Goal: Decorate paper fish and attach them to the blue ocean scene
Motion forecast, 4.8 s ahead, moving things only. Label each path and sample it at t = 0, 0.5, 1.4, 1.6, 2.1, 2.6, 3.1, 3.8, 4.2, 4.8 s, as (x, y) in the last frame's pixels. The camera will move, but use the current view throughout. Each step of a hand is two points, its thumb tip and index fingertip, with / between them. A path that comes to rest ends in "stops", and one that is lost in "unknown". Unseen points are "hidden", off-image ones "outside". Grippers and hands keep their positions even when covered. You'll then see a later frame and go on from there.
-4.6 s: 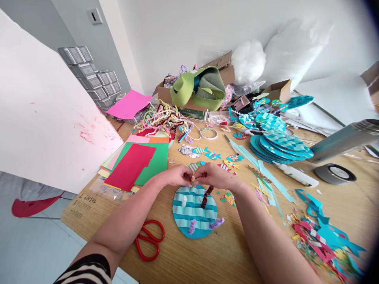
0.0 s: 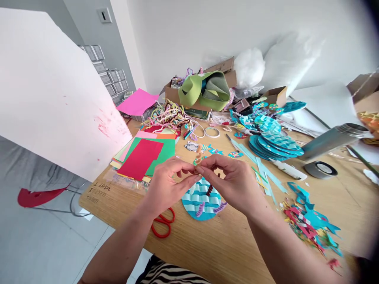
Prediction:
tan coiled pipe cleaner: (198, 158) (184, 156) (186, 163) (183, 166) (178, 162) (180, 167) (183, 170) (185, 172) (186, 173) (188, 176)
left hand: (200, 177)/(197, 173) (189, 167)/(187, 166) (192, 174)/(189, 165) (191, 175)/(188, 172) (188, 170)/(184, 172) (191, 178)/(185, 176) (189, 179)/(185, 178) (188, 181)/(187, 179) stops
right hand: (200, 169)/(197, 173) (224, 161)/(221, 159) (239, 189)/(237, 186) (235, 191)/(233, 186) (233, 191)/(231, 186) (232, 190)/(230, 186) stops

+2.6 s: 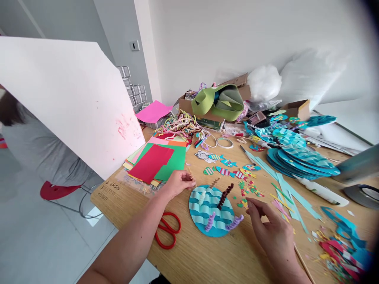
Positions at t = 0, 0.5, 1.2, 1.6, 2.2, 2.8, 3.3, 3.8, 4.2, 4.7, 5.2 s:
tan coiled pipe cleaner: (189, 172) (192, 176) (194, 179) (195, 180) (197, 183) stops
left hand: (200, 184)/(194, 182) (198, 187)/(194, 185) (198, 189)/(196, 187) (197, 189)/(197, 187) (198, 190)/(198, 188) (199, 189)/(198, 189) (196, 189)/(196, 190) stops

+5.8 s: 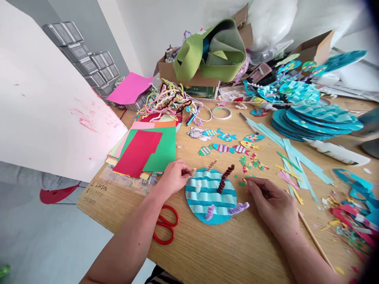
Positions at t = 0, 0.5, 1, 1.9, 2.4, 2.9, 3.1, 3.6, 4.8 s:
left hand: (190, 175)/(192, 177) (191, 178)/(192, 176) (191, 177)/(194, 179) (182, 177)/(193, 174) (177, 166)/(186, 156) (221, 190)/(225, 187) (226, 192)/(226, 183) (227, 188)/(226, 186) (222, 187)/(225, 187)
right hand: (248, 183)/(245, 181) (249, 183)/(245, 181) (249, 183)/(245, 181) (251, 182)/(244, 180) (268, 184)/(257, 186) (238, 185)/(237, 189) (228, 182)/(229, 185) (237, 183)/(229, 188) (237, 184)/(229, 186)

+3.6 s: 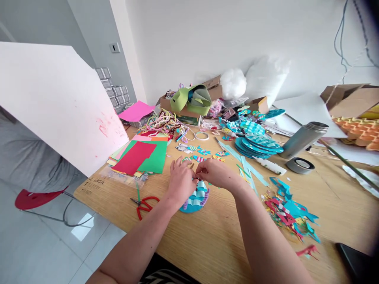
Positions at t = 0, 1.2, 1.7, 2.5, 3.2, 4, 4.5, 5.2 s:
left hand: (197, 180)/(197, 179) (194, 179)/(196, 179) (194, 180)/(196, 180) (193, 176)/(193, 173) (193, 175)/(194, 176) (186, 172)/(192, 172) (180, 167)/(188, 165) (197, 179)/(195, 177)
right hand: (202, 174)/(197, 179) (202, 174)/(198, 177) (200, 175)/(199, 181) (207, 164)/(206, 170) (201, 174)/(197, 177) (202, 171)/(199, 174) (204, 163)/(199, 166) (198, 173)/(196, 175)

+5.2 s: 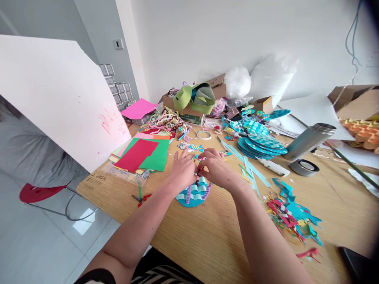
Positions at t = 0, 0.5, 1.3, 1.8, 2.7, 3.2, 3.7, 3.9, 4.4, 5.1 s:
round blue paper ocean scene with waves: (192, 189) (192, 189) (192, 189) (192, 189) (192, 189) (188, 181) (183, 167) stops
left hand: (199, 178)/(197, 175) (199, 176)/(199, 178) (195, 176)/(198, 174) (190, 171)/(196, 168) (166, 188)/(169, 179) (168, 184)/(172, 172) (167, 171)/(167, 163) (167, 172)/(168, 164) (167, 171)/(167, 162) (185, 157)/(187, 157)
right hand: (200, 172)/(198, 173) (203, 175)/(202, 178) (197, 168)/(202, 174) (200, 160)/(206, 169) (215, 176)/(215, 181) (205, 178)/(208, 185) (199, 170)/(202, 178) (199, 171)/(202, 178) (204, 169)/(207, 176) (196, 158)/(192, 162)

